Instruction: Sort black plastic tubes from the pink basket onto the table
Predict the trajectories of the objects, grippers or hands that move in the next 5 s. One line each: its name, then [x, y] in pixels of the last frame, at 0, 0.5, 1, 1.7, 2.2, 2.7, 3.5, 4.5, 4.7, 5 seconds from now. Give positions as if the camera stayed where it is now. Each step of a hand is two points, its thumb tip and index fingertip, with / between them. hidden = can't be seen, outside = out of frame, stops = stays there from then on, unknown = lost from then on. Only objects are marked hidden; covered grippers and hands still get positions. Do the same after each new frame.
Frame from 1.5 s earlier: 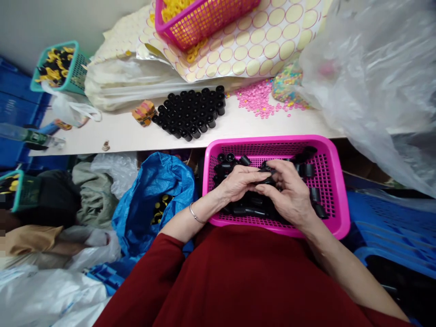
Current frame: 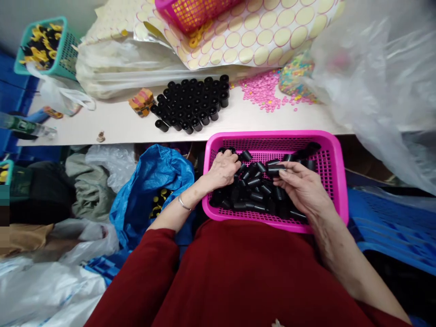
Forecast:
black plastic tube: [276, 169] [274, 173] [286, 177] [295, 175] [304, 173] [325, 178] [319, 177] [326, 190] [325, 192] [317, 193]
black plastic insert: hidden [253, 170] [237, 167] hidden hidden hidden hidden hidden hidden hidden
left hand: [231, 172]/[237, 171] [260, 181]/[256, 169] [243, 175]/[243, 165] [261, 169]/[266, 167] [262, 158]/[261, 158] [273, 177]/[281, 181] [272, 178]/[282, 173] [280, 183]/[288, 183] [281, 187]/[285, 183] [293, 177]/[289, 172]
right hand: [277, 170]/[279, 166] [279, 171]/[271, 168] [275, 180]/[279, 171] [285, 178]/[292, 167] [290, 174]/[298, 166] [309, 175]/[323, 166] [304, 177]/[317, 167] [312, 191]/[324, 182] [313, 193]/[325, 183] [307, 194]/[316, 182]

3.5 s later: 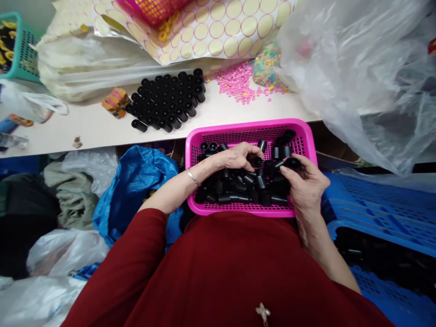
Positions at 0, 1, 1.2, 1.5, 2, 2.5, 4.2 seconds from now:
black plastic tube: [292, 164] [298, 176] [298, 178] [289, 180] [291, 177] [295, 180] [146, 132]
left hand: [251, 170]/[261, 163] [260, 174]/[269, 173] [262, 177]/[265, 173] [267, 166]/[265, 162] [257, 164]/[262, 168] [262, 175]/[267, 167] [153, 129]/[152, 132]
right hand: [277, 166]/[290, 155] [286, 178]/[297, 168] [287, 180]/[298, 169] [280, 181]/[289, 169] [283, 182]/[290, 171] [281, 181]/[289, 169] [272, 163]/[276, 159]

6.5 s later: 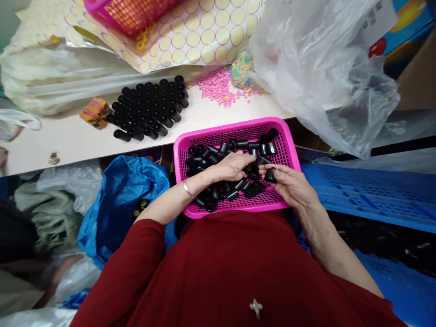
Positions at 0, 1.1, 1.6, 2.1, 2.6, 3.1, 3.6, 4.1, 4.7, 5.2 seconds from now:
black plastic tube: [270, 174] [262, 171] [247, 165] [138, 140] hidden hidden hidden hidden hidden hidden
black plastic tube: hidden hidden hidden hidden [254, 166] [267, 167] [269, 164] [263, 165] stops
black plastic insert: hidden hidden hidden hidden hidden hidden [248, 167] [246, 168] [246, 169] [222, 159]
left hand: [244, 174]/[254, 167] [254, 177]/[251, 172] [251, 172]/[250, 167] [145, 134]/[150, 147] [206, 154]/[194, 154] [238, 167]/[242, 167] [246, 171]/[244, 168] [258, 179]/[255, 170] [259, 178]/[249, 172] [231, 169]/[227, 159]
right hand: [270, 169]/[268, 166] [255, 174]/[251, 165] [248, 176]/[255, 151] [252, 168]/[244, 164] [247, 171]/[250, 167] [261, 175]/[268, 161] [271, 166]/[271, 157] [263, 168]/[265, 156] [265, 167]/[264, 159] [255, 167]/[256, 165]

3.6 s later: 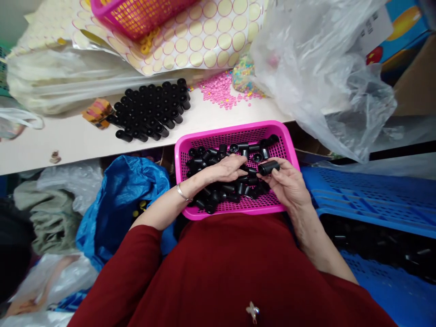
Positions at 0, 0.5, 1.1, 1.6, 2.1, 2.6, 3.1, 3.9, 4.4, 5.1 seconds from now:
black plastic insert: [248, 170] [246, 170] [245, 171] [222, 161] [220, 161] [215, 165] [218, 169] [229, 178] [232, 179] hidden
black plastic tube: hidden hidden hidden hidden hidden hidden hidden [244, 179] [238, 181] [134, 149]
left hand: [245, 174]/[244, 170] [257, 181]/[254, 172] [259, 181]/[248, 174] [231, 171]/[227, 162] [229, 168]/[223, 161] [225, 173]/[220, 165] [226, 176]/[221, 169] [237, 186]/[238, 176] [239, 188]/[238, 183] [145, 143]/[140, 147]
right hand: [271, 168]/[271, 160] [263, 170]/[265, 159] [265, 170]/[264, 162] [255, 170]/[256, 168] [259, 157]/[253, 152] [253, 171]/[249, 158] [250, 180]/[245, 179] [237, 185]/[237, 175] [232, 194]/[232, 176] [241, 176]/[245, 172]

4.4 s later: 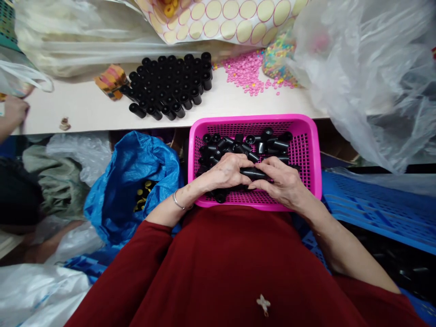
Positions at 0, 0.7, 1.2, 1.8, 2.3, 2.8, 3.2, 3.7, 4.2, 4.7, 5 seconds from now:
black plastic tube: [258, 174] [147, 124] [141, 112] stops
black plastic tube: hidden hidden hidden hidden hidden [264, 182] [267, 180] [266, 185] [249, 189] hidden hidden
black plastic tube: hidden hidden hidden hidden hidden hidden hidden hidden hidden [272, 173] [261, 177]
left hand: [254, 181]/[252, 176] [158, 119]/[152, 124] [163, 112]/[163, 123] [225, 187]/[226, 181] [224, 170]/[228, 167] [230, 189]/[230, 190] [219, 169]/[221, 172] [225, 185]/[227, 188] [205, 158]/[210, 162] [212, 165]/[215, 168] [228, 179]/[231, 176]
right hand: [248, 186]/[248, 168] [257, 168]/[261, 165] [254, 171]/[250, 171] [255, 177]/[255, 179] [261, 182]/[252, 179] [261, 187]/[257, 180] [271, 184]/[263, 173] [261, 194]/[261, 181] [244, 194]/[246, 187] [257, 177]/[263, 168] [251, 183]/[256, 168]

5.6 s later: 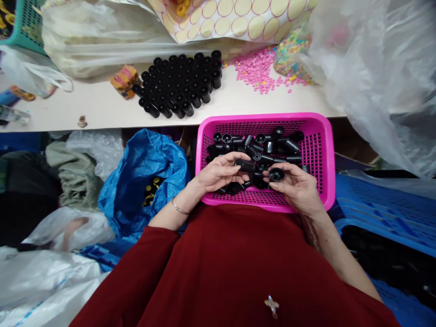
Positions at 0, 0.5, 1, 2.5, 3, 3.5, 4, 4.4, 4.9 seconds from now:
black plastic tube: [276, 175] [261, 179] hidden hidden hidden hidden hidden hidden hidden
black plastic insert: [245, 165] [218, 157] [221, 158] [247, 169] [247, 169] [248, 166] hidden hidden hidden
black plastic tube: hidden hidden hidden [264, 169] [262, 169] [253, 169] [199, 141] [154, 117] [154, 114]
left hand: [245, 167]/[249, 161] [223, 160]/[221, 154] [227, 162]/[224, 157] [253, 168]/[252, 166] [251, 167]/[250, 166] [256, 167]/[255, 161] [212, 151]/[206, 138] [165, 117]/[159, 118] [214, 153]/[213, 153]
right hand: [268, 183]/[272, 170] [265, 181]/[257, 176] [259, 175]/[256, 177] [265, 173]/[272, 157] [260, 173]/[268, 162] [249, 178]/[251, 156] [260, 169]/[257, 151] [263, 170]/[264, 166] [243, 173]/[240, 171]

